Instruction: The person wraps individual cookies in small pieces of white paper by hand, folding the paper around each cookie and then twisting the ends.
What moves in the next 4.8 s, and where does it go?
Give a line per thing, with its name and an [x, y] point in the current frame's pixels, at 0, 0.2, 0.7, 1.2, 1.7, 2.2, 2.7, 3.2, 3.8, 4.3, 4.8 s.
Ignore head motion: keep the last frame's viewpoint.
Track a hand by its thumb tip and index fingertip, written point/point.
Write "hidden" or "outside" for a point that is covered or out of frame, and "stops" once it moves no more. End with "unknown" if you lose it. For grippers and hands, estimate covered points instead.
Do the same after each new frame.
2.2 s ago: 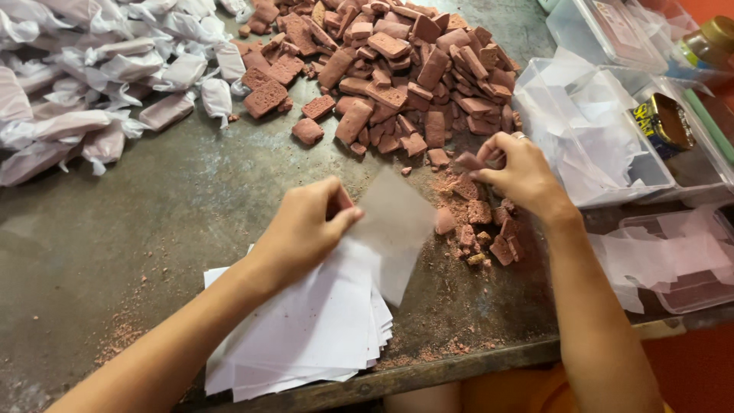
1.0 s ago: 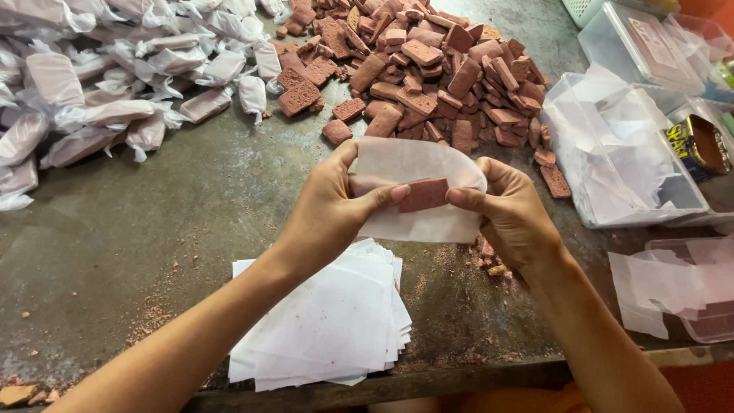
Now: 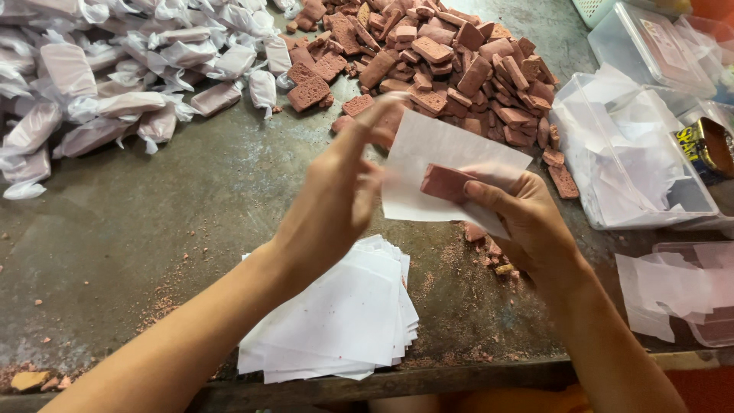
white wrapping paper sheet: [450, 172] [448, 192] [442, 204] [448, 194] [449, 210] hidden hidden hidden hidden hidden hidden
white wrapping paper sheet: [330, 310] [330, 310] [330, 310] [330, 310] [330, 310] [339, 301] [340, 274] [358, 273] [374, 223] [405, 206] [417, 184]
reddish-brown rectangular cookie: hidden hidden hidden hidden hidden hidden hidden hidden [459, 141] [405, 214] [418, 184]
left hand: [381, 186]/[396, 118] [438, 210]/[427, 214] [436, 212]/[438, 199] [422, 216]/[434, 184] [420, 226]/[435, 222] [335, 260]/[337, 246] [353, 253]/[339, 240] [373, 210]/[372, 214] [382, 182]/[378, 189] [410, 222]/[414, 163] [399, 186]/[398, 146]
right hand: [471, 194]/[458, 174] [457, 207]/[439, 195] [460, 208]/[453, 206] [477, 180]/[469, 178] [466, 189]/[463, 180] [548, 144]/[552, 129] [561, 158]/[557, 149] [524, 152]/[524, 136] [472, 164]/[473, 147] [411, 218]/[423, 161] [440, 189]/[430, 203]

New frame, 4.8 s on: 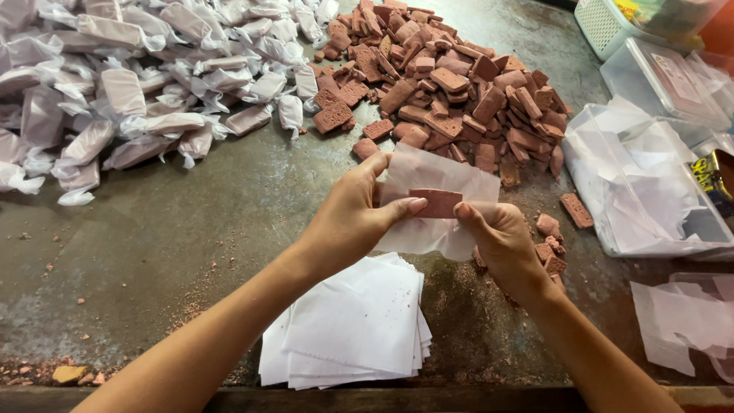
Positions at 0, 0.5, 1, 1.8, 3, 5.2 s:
white wrapping paper sheet: [436, 202] [457, 193] [446, 200] [453, 226] [462, 234] hidden
reddish-brown rectangular cookie: [436, 203] [457, 201] hidden hidden hidden hidden
left hand: [418, 204]/[418, 167] [399, 179]/[396, 138] [439, 214]/[421, 207] [433, 224]/[439, 221] [437, 239]/[444, 230] [259, 88]/[270, 67]
right hand: [456, 208]/[446, 221] [471, 210]/[461, 196] [452, 239]/[488, 142] [467, 220]/[471, 221] [472, 212]/[460, 209] unknown

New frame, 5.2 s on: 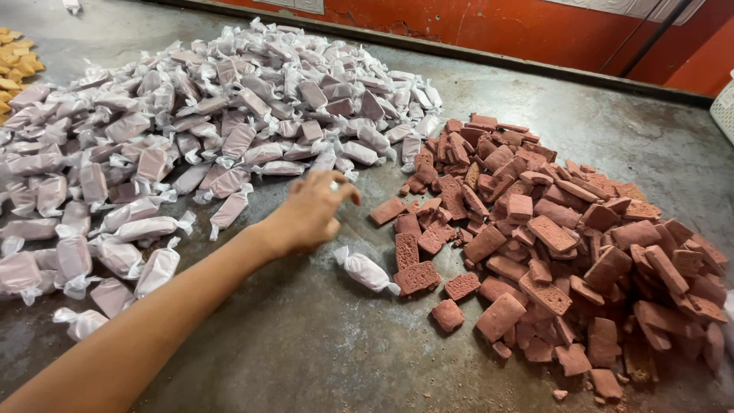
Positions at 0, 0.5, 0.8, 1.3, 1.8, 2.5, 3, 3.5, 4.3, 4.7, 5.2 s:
reddish-brown rectangular cookie: [416, 278] [416, 278] [416, 278] [431, 315] [433, 375] stops
reddish-brown rectangular cookie: [462, 286] [462, 286] [462, 286] [436, 287] [441, 325] [441, 325] [441, 325] [441, 325] [441, 325] [454, 342] [469, 364]
broken reddish-brown cookie pieces: hidden hidden hidden hidden hidden hidden [395, 359] [395, 359] [353, 363] [340, 365] [341, 373]
left hand: [341, 223]/[354, 202] [302, 178]/[310, 162] [434, 220]/[415, 199] [435, 264]/[444, 253] [403, 349]/[411, 340] [420, 360]/[422, 348] [400, 340]/[407, 337] [398, 335]/[405, 333] [319, 277]/[357, 285] [330, 280]/[362, 284] [339, 281]/[364, 288]

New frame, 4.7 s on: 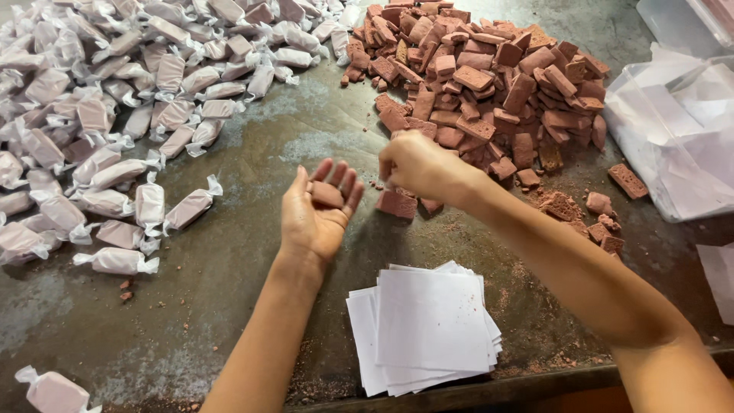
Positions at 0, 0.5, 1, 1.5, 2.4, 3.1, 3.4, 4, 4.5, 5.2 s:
reddish-brown rectangular cookie: [412, 180] [427, 192] [442, 205] [443, 212] stops
brown rectangular cookie: hidden hidden [459, 190] [459, 190] [462, 197] [469, 209] stops
broken reddish-brown cookie pieces: [327, 195] [329, 195] [327, 191] [357, 203] [349, 198] [357, 198] [355, 198] [361, 196] [372, 194] [383, 197]
left hand: [301, 168]/[329, 164] [309, 165]/[332, 165] [311, 164]/[334, 164] [345, 174]/[366, 174] [335, 172]/[354, 174] [340, 173]/[359, 178] [335, 174]/[353, 177] [337, 174]/[354, 179] [340, 176]/[355, 181] [347, 183]/[361, 188]
right hand: [383, 189]/[383, 184] [393, 197]/[385, 197] [459, 221]/[465, 214] [415, 164]/[413, 163] [465, 185]/[458, 162] [503, 194]/[497, 191] [481, 190]/[469, 182] [511, 178]/[498, 186] [541, 190]/[522, 195] [513, 158]/[512, 153]

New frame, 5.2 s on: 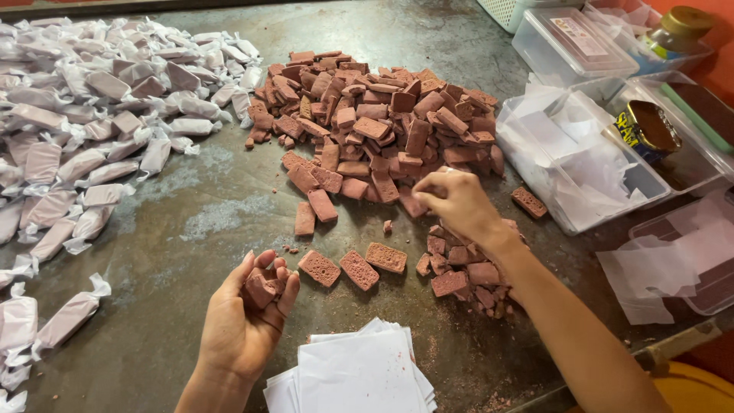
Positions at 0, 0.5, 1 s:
broken reddish-brown cookie pieces: [260, 288] [260, 288] [245, 282]
left hand: [252, 257]/[268, 258] [248, 256]/[266, 259] [231, 251]/[249, 253]
right hand: [418, 200]/[417, 195] [434, 232]/[431, 228] [406, 251]/[395, 246]

